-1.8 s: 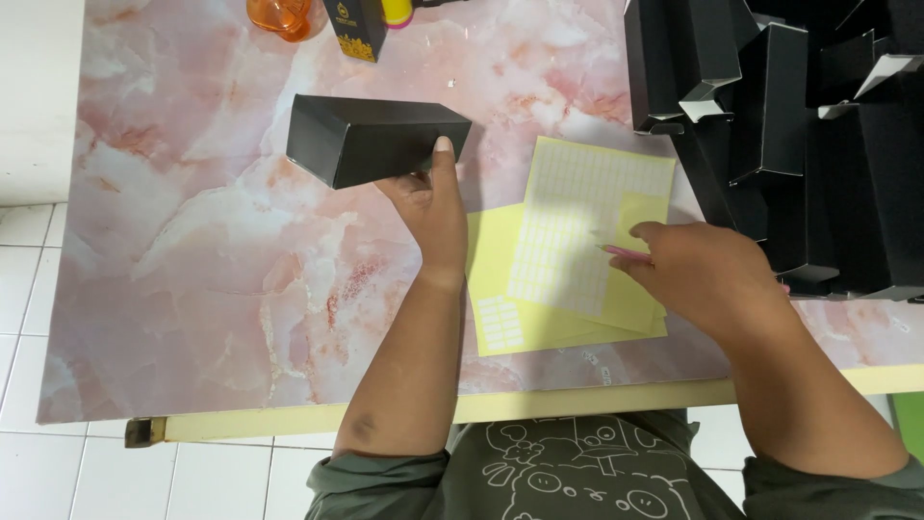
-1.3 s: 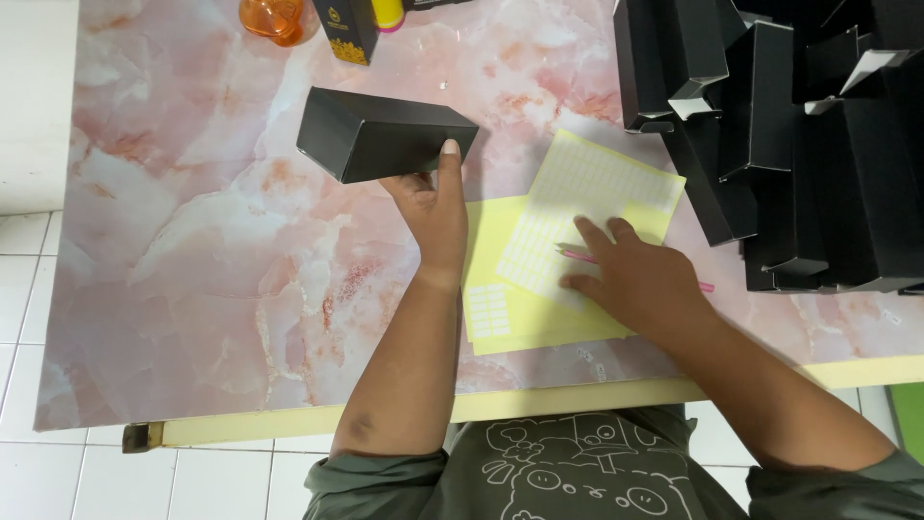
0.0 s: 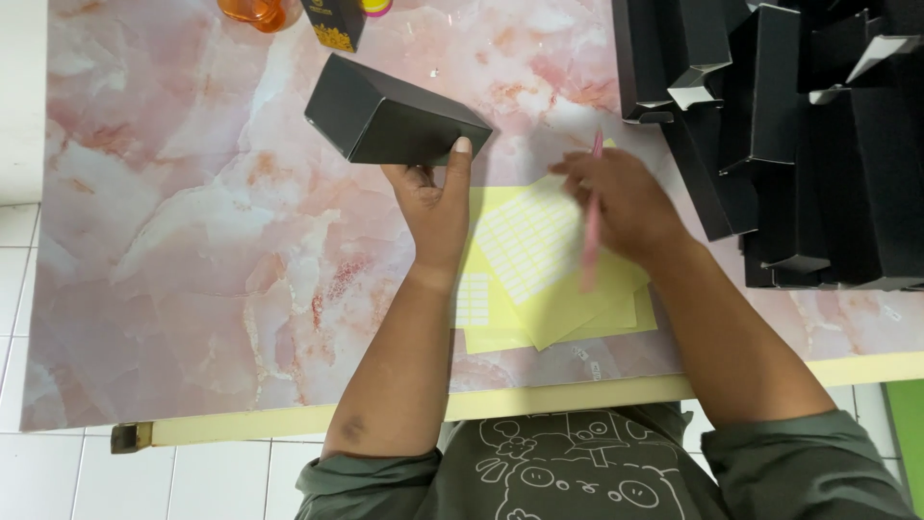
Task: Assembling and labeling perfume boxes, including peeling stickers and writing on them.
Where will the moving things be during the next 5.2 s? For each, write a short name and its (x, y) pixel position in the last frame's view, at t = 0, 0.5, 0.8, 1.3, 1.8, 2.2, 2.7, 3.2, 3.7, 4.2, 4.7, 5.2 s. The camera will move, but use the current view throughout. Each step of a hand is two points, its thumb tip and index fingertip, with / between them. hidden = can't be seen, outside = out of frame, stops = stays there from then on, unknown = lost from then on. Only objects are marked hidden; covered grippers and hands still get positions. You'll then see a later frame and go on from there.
plain black perfume box: (396, 116) (438, 80) (434, 83) (435, 88) (430, 92) (431, 91) (402, 95) (397, 90) (398, 90) (404, 88) (421, 90) (422, 87)
pink pen: (592, 211) (556, 239) (567, 244) (594, 233) (577, 233) (586, 230) (574, 201) (630, 185) (570, 269) (816, 174) (591, 229) (569, 240)
yellow sheet full of white labels: (575, 246) (583, 242) (590, 244) (607, 245) (597, 239) (600, 240) (583, 235) (612, 232) (593, 312) (740, 252) (600, 281) (569, 276)
left hand: (466, 142)/(408, 114) (486, 141)/(438, 110) (474, 139)/(435, 113) (471, 136)/(439, 113) (464, 133)/(435, 111) (468, 137)/(434, 113) (439, 127)/(422, 112) (432, 122)/(418, 106) (434, 120)/(418, 108) (437, 122)/(420, 111) (454, 125)/(431, 110) (454, 128)/(432, 113)
right hand: (571, 189)/(576, 189) (539, 264)/(539, 218) (545, 276)/(537, 222) (552, 259)/(544, 205) (544, 250)/(531, 190) (561, 273)/(541, 194) (541, 239)/(547, 168) (582, 189)/(618, 144) (526, 273)/(537, 224) (777, 171)/(636, 153) (550, 205)/(576, 207) (527, 235)/(541, 203)

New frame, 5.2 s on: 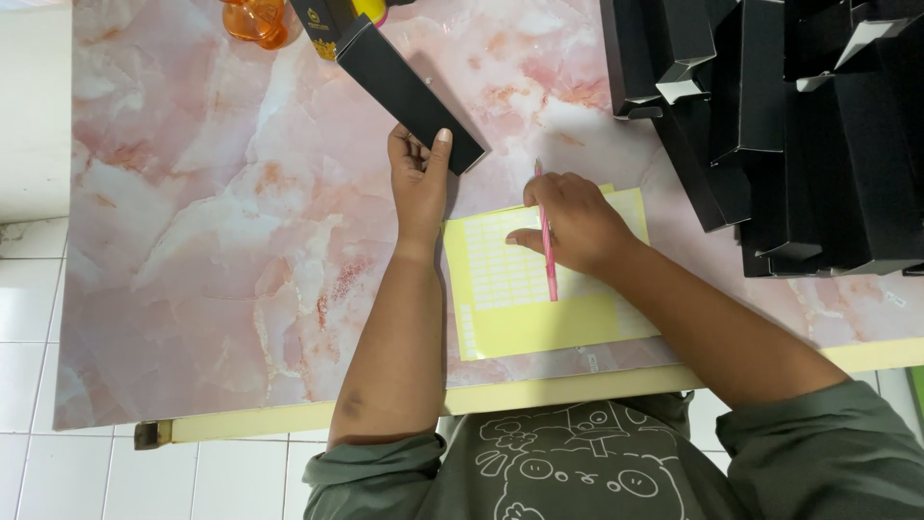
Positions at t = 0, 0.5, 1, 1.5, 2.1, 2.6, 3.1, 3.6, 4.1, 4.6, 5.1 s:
plain black perfume box: (410, 95) (423, 93) (432, 93) (433, 94) (455, 116) (480, 145) (550, 188) (549, 195) (496, 121) (438, 122) (436, 132)
pink pen: (547, 234) (563, 226) (535, 305) (558, 350) (554, 156) (575, 206) (575, 206) (575, 206) (575, 206) (560, 196) (544, 233)
yellow sheet full of white labels: (560, 272) (562, 271) (574, 268) (600, 246) stops
yellow sheet with few labels: (528, 294) (528, 294) (528, 294) (542, 278) (547, 290) stops
left hand: (442, 132)/(422, 120) (457, 139)/(430, 120) (465, 142)/(437, 119) (459, 142)/(433, 121) (489, 161)/(447, 121) (530, 187)/(408, 127) (527, 182)/(512, 144) (473, 143)/(512, 136) (516, 172)/(472, 118) (472, 158)/(426, 126) (487, 152)/(437, 126)
right hand: (518, 233)/(530, 202) (537, 222)/(539, 196) (508, 314)/(511, 279) (538, 348)/(535, 329) (554, 192)/(591, 203) (542, 226)/(558, 134) (594, 189)/(593, 144) (558, 211)/(568, 161) (560, 199)/(585, 170) (575, 235)/(580, 241) (531, 255)/(542, 222)

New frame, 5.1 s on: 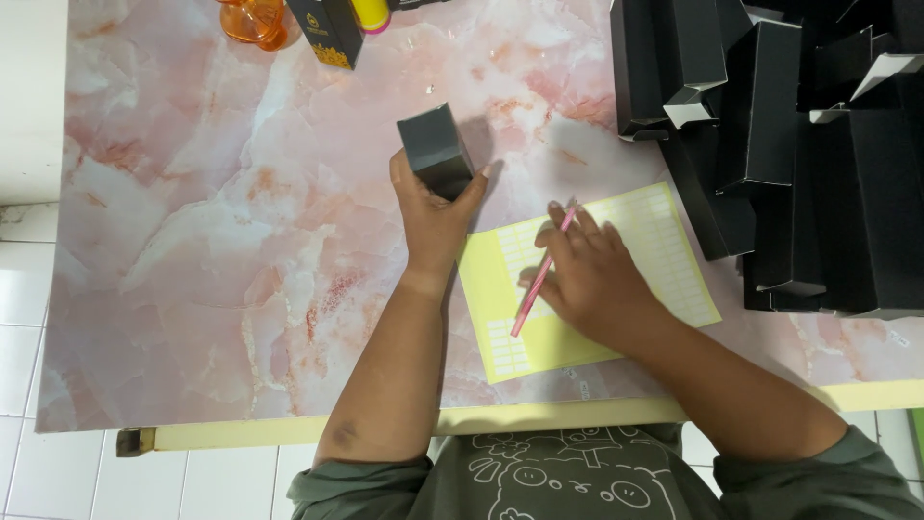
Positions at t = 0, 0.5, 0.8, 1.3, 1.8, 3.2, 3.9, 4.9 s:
plain black perfume box: (436, 149) (444, 145) (448, 146) (451, 148) (471, 148) (469, 146) stops
pink pen: (543, 269) (555, 271) (573, 262) (585, 248) (581, 195) (560, 208) stops
yellow sheet full of white labels: (606, 272) (614, 253) (629, 256) stops
left hand: (489, 171)/(438, 142) (502, 175)/(453, 141) (498, 178)/(451, 143) (504, 181)/(457, 147) (507, 194)/(468, 158) stops
right hand: (530, 277)/(542, 243) (537, 294)/(545, 246) (561, 297)/(563, 241) (564, 234)/(588, 220) (542, 206)/(551, 237) (513, 217)/(540, 237) (510, 215)/(539, 237) (518, 216)/(541, 235)

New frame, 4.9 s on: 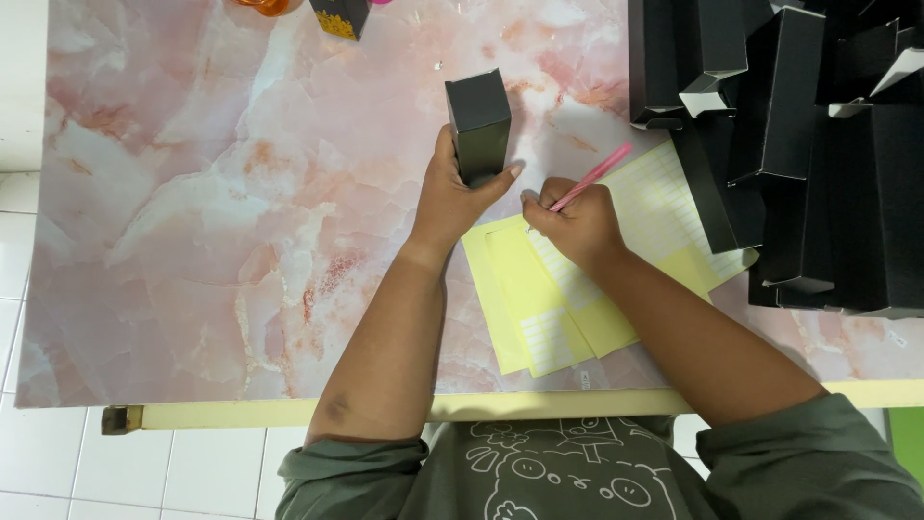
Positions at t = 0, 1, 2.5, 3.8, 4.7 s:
pink pen: (582, 186) (587, 187) (604, 180) (620, 136) (625, 175)
right hand: (527, 203)/(550, 223) (529, 202)/(553, 223) (537, 190)/(560, 214) (552, 172)/(573, 195) (534, 233)/(525, 225)

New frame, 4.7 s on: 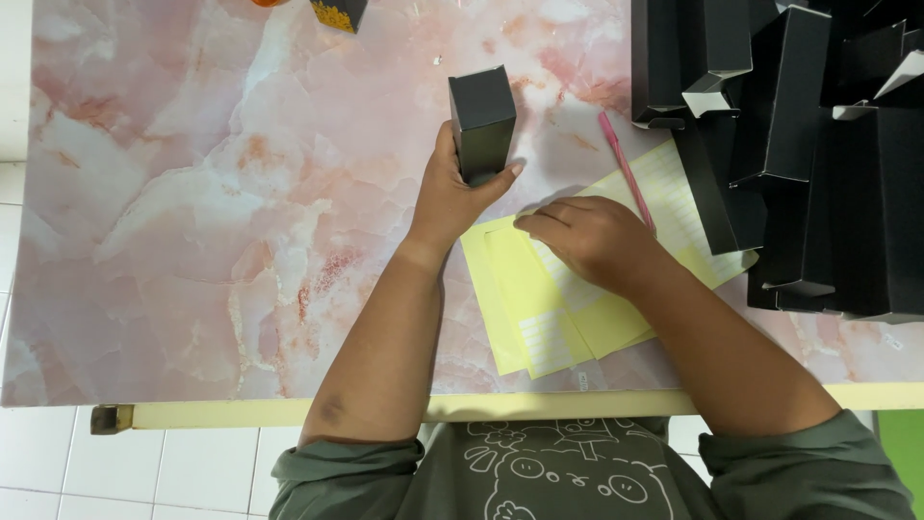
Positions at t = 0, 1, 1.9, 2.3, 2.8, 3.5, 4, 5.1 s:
right hand: (533, 232)/(524, 223) (534, 228)/(521, 214) (541, 224)/(533, 240) (548, 223)/(535, 223) (532, 228)/(526, 210) (530, 225)/(533, 223) stops

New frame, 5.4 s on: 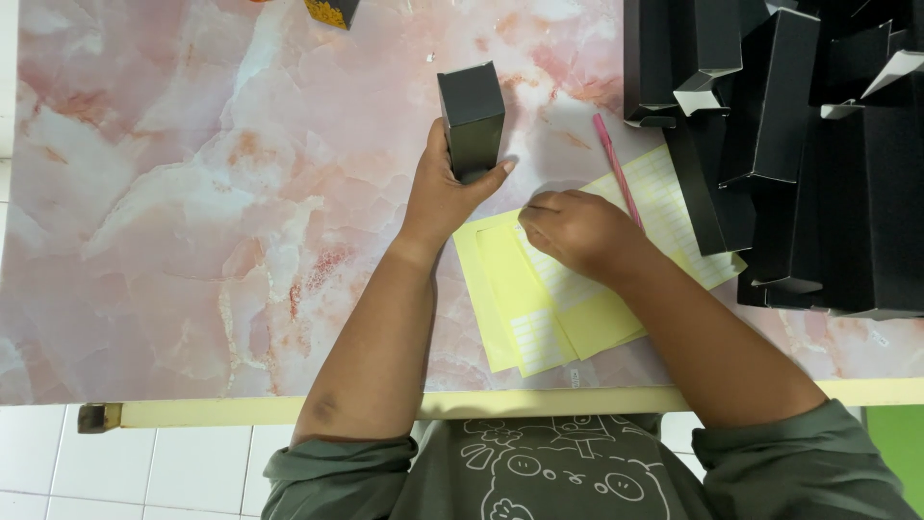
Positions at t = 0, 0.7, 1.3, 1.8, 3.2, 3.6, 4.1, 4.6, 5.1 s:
plain black perfume box: (471, 120) (459, 117) (509, 187) stops
small white sticker: (523, 220) (523, 217) (579, 173) (563, 182) (558, 182) (550, 185) (560, 197) (542, 192) (546, 199)
left hand: (507, 175)/(475, 132) (508, 166)/(463, 118) (546, 207)/(469, 150) (555, 198)/(525, 144) (547, 201)/(504, 131) (547, 195)/(498, 129) (511, 189)/(479, 133) (535, 200)/(502, 142) (528, 207)/(512, 152)
right hand: (526, 227)/(529, 220) (532, 232)/(530, 233) (586, 174)/(584, 166) (564, 192)/(565, 184) (562, 189)/(566, 182) (562, 188)/(561, 180) (562, 195)/(562, 188) (561, 194)/(559, 187) (557, 200)/(558, 197)

